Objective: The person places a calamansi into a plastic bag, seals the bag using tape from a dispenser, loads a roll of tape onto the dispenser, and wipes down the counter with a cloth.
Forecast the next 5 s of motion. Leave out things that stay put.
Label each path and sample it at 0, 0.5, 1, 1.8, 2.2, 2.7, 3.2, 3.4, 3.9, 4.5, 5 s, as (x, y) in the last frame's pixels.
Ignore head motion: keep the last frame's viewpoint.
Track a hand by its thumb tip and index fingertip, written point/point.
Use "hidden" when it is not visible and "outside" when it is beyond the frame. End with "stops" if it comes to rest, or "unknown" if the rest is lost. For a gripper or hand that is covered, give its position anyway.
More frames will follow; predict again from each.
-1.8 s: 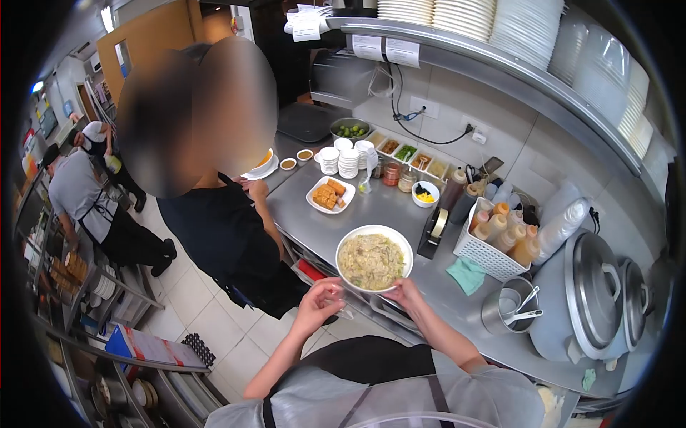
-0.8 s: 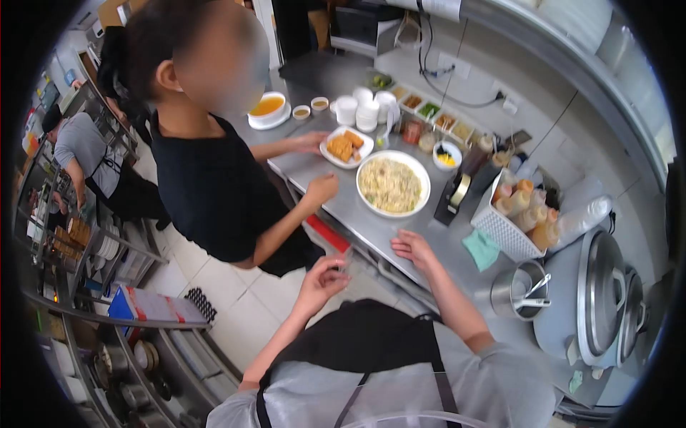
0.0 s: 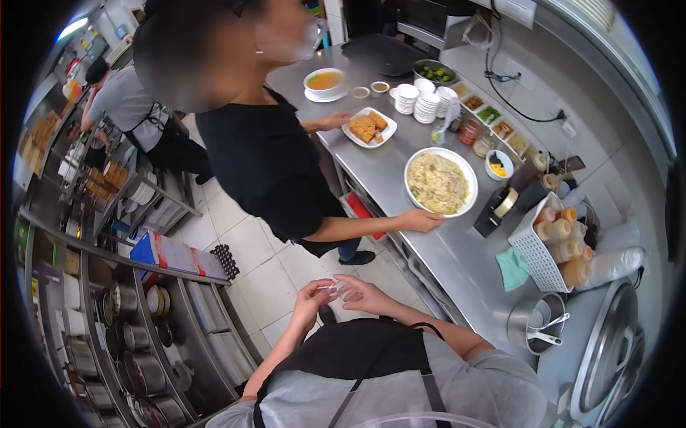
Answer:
left hand: (329, 291)/(332, 283) (210, 274)/(211, 269) (167, 219)/(162, 210) (154, 143)/(156, 143) (176, 103)/(177, 103) (173, 95)/(175, 94) (170, 92)/(172, 92) (179, 88)/(180, 88) (216, 73)/(217, 75) (205, 118)/(203, 123) (192, 119)/(192, 124)
right hand: (344, 304)/(336, 279) (214, 270)/(216, 269) (175, 211)/(176, 212) (158, 143)/(159, 142) (175, 101)/(173, 98) (183, 81)/(186, 83) (176, 84)/(174, 84) (182, 80)/(181, 81) (220, 49)/(220, 51) (218, 55)/(216, 58) (187, 70)/(186, 71)

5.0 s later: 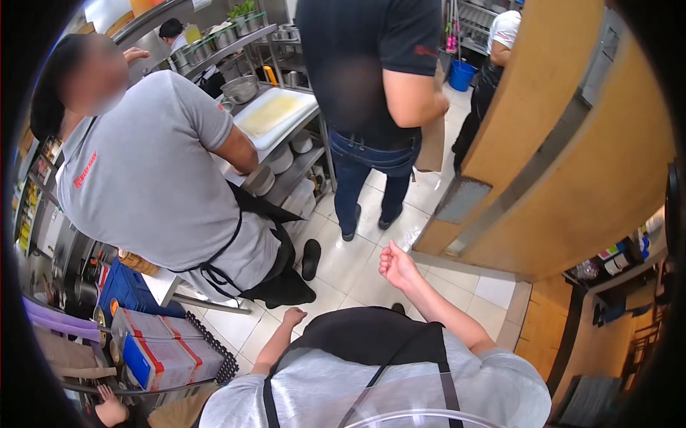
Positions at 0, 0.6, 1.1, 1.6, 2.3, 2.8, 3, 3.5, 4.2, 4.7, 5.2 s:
left hand: (307, 314)/(302, 316) (311, 313)/(308, 316) (328, 286)/(327, 289) (329, 306)/(326, 312) (369, 423)/(371, 423) outside outside outside outside outside outside
right hand: (392, 242)/(385, 251) (395, 91)/(388, 94) (387, 21)/(388, 15) (340, 163)/(340, 161) (286, 355)/(287, 349) outside outside (220, 427)/(219, 425) outside outside outside

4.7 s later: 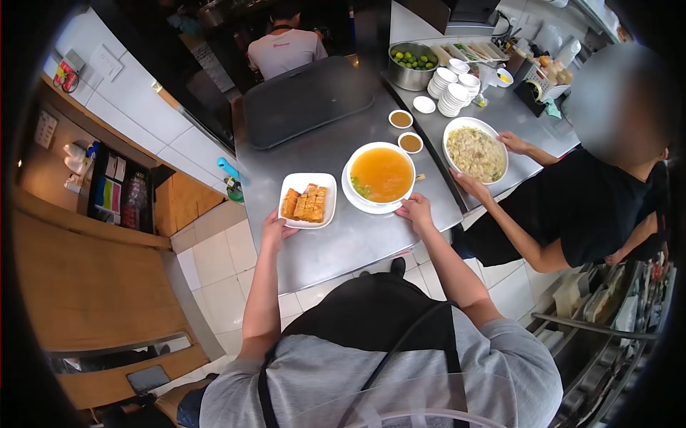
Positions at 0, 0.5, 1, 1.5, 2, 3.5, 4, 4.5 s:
square white dish of fried rolls: (307, 201) (289, 179) (292, 173) stops
white bowl of orange soup on a saucer: (381, 175) (355, 153) (349, 146) stops
green cleaning cloth: (553, 109) (553, 109) (553, 109) (553, 109) (553, 109) (553, 109) (551, 109) (569, 129)
left hand: (285, 221)/(283, 206) (272, 202)/(271, 192) (261, 185)/(248, 178) (493, 297)/(490, 296) (580, 347)/(577, 346) (598, 182)/(595, 175) (595, 155)/(591, 149) (585, 136)/(580, 132)
right hand: (402, 199)/(402, 197) (377, 175)/(377, 174) (372, 176)/(373, 172) (479, 303)/(475, 303) (536, 347)/(534, 346) (583, 162)/(581, 159) (555, 116)/(552, 110) (578, 132)/(576, 131)

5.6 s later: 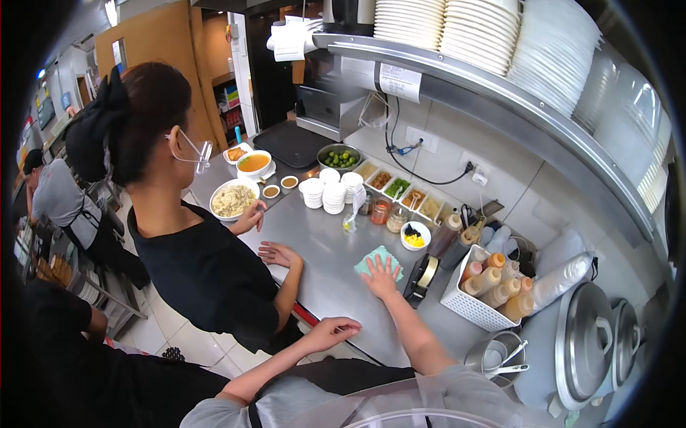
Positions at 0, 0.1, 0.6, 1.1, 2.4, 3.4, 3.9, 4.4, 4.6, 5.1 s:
green cleaning cloth: (378, 265) (372, 279) (456, 337) (367, 320) (361, 320) (362, 324) (443, 344) (447, 330) (452, 325) (499, 409)
left hand: (356, 333)/(361, 328) (355, 334)/(359, 329) (397, 351)/(402, 346) (398, 353)/(403, 347) (375, 340)/(380, 336) (379, 340)/(384, 335) (415, 355)/(418, 353) (410, 347)/(413, 343) (411, 352)/(413, 349) (440, 370)/(442, 369)
right hand: (362, 277)/(368, 261) (358, 295)/(362, 277) (442, 344)/(453, 333) (365, 339)/(361, 322) (356, 337)/(351, 320) (358, 349)/(353, 333) (428, 354)/(439, 340) (434, 338)/(444, 325) (437, 329)/(447, 317) (490, 420)/(498, 411)

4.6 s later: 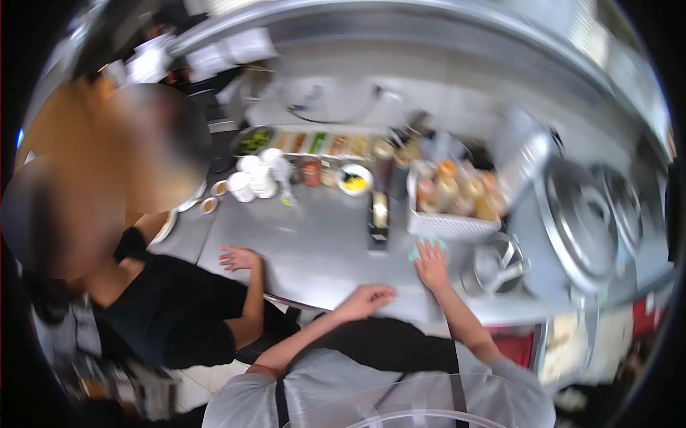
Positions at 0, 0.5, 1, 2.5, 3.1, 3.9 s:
green cleaning cloth: (429, 251) (520, 313) (507, 301) (376, 216) (391, 206) (309, 234)
black tape dispenser with tape roll: (378, 219) (378, 219) (378, 219) (320, 256) (316, 258) (286, 268)
left hand: (392, 300)/(394, 296) (433, 304)/(436, 302) (416, 289)/(417, 287) (320, 279)/(305, 262) (314, 277)/(300, 267) (288, 293)/(270, 285)
right hand: (416, 262)/(420, 245) (517, 327)/(520, 316) (499, 312)/(504, 300) (370, 207)/(373, 202) (380, 211)/(385, 201) (305, 252)/(297, 244)

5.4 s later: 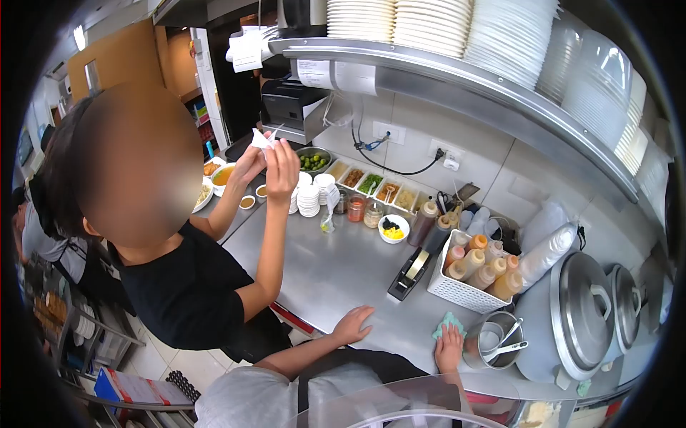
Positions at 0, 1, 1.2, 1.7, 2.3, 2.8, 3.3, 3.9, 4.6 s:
green cleaning cloth: (448, 328) (449, 328) (449, 328) (450, 329) (450, 329) (450, 329) (448, 328) (398, 326) (380, 320)
white paper order ticket: hidden (395, 86) (395, 86) (395, 86) (400, 95) (384, 112) (386, 88) stops
left hand: (371, 327)/(372, 309) (371, 327)/(374, 312) (372, 325)/(374, 311) (391, 150)/(386, 142) (386, 111)/(384, 95) (364, 130)/(371, 106) (365, 110)/(365, 89) (369, 233)/(371, 220) (278, 215)/(288, 170)

